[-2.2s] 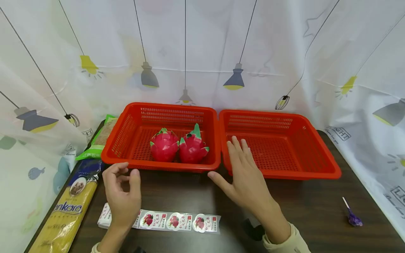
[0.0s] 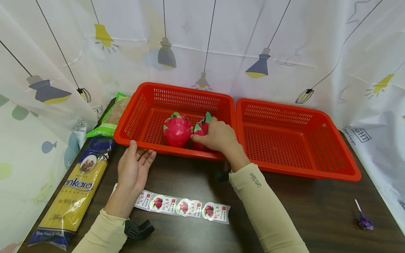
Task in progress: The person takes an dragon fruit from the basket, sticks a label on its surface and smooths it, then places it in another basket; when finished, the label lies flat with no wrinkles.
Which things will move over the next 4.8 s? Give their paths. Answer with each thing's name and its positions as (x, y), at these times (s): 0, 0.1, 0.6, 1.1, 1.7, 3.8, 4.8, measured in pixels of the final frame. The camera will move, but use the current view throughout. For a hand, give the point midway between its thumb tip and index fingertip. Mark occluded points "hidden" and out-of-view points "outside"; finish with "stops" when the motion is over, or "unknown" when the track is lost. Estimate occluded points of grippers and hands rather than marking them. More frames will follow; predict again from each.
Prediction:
pink dragon fruit: (202, 134) (202, 132) (201, 131) (205, 125) (245, 139) (272, 207) (286, 204)
left hand: (147, 139) (146, 139) (146, 139) (146, 139) (147, 141) (167, 157) (204, 213)
right hand: (208, 133) (209, 133) (207, 135) (211, 125) (250, 132) (290, 196) (285, 209)

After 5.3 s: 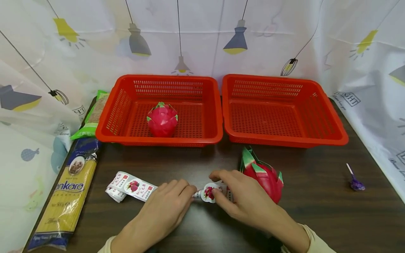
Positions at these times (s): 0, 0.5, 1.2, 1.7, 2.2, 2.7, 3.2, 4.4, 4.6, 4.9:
strip of fruit labels: (147, 191) (149, 186) (163, 206) (158, 207) (160, 203) (142, 197) (155, 197) stops
dragon fruit sticker label: (211, 193) (207, 199) (202, 207) (204, 199) (221, 200) (236, 199) (245, 199) (263, 179) stops
dragon fruit sticker label: hidden (186, 194) (182, 204) (178, 203) (180, 199) (185, 200) (178, 193) stops
left hand: (201, 193) (198, 192) (193, 195) (191, 194) (189, 190) (206, 183) (247, 193) (265, 165) stops
right hand: (219, 184) (213, 193) (208, 203) (208, 202) (227, 198) (247, 192) (258, 195) (280, 184) (278, 182) (277, 181)

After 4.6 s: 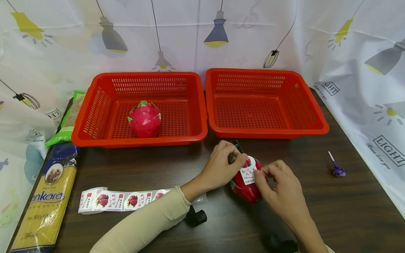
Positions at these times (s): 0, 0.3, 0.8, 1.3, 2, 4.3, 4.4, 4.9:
pink dragon fruit: (247, 181) (247, 181) (247, 181) (247, 181) (250, 178) (288, 113) (289, 107) (304, 109)
dragon fruit sticker label: (248, 171) (248, 171) (247, 171) (247, 171) (247, 169) (260, 106) (266, 100) (288, 104)
left hand: (249, 158) (249, 158) (249, 157) (247, 156) (248, 158) (274, 111) (276, 106) (295, 111)
right hand: (263, 175) (262, 175) (262, 176) (263, 178) (281, 167) (328, 129) stops

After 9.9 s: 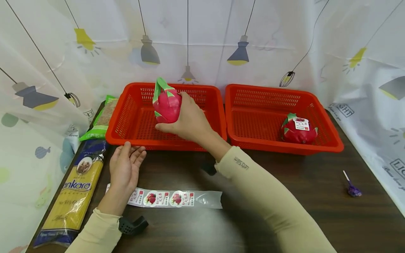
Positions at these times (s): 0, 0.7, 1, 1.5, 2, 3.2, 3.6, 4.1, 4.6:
pink dragon fruit: (168, 105) (249, 199) (251, 191) (246, 188) (245, 188) (251, 188) stops
strip of fruit labels: (159, 198) (159, 198) (159, 198) (159, 198) (159, 198) (139, 189) (140, 189) (157, 215) (157, 215)
dragon fruit sticker label: (182, 199) (182, 199) (182, 199) (182, 199) (182, 199) (187, 199) (185, 205) (177, 218) (177, 220)
left hand: (140, 141) (140, 141) (140, 140) (140, 140) (156, 153) (180, 198) (183, 202) (180, 202) (177, 205)
right hand: (175, 112) (254, 196) (257, 190) (252, 186) (252, 184) (202, 196) (194, 198) (186, 212) (187, 212)

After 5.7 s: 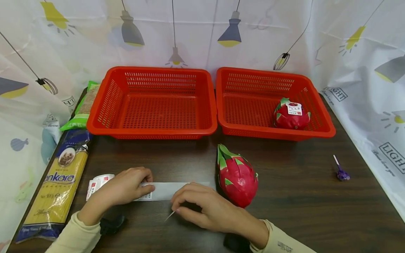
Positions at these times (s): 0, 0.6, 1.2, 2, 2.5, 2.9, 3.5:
dragon fruit sticker label: (171, 214) (190, 215) (217, 211) (247, 178) (243, 175) (243, 176) (241, 173)
left hand: (161, 185) (164, 181) (225, 201) (255, 166) (252, 162) (249, 161) (245, 163)
right hand: (183, 209) (203, 208) (229, 198) (259, 183) (258, 181) stops

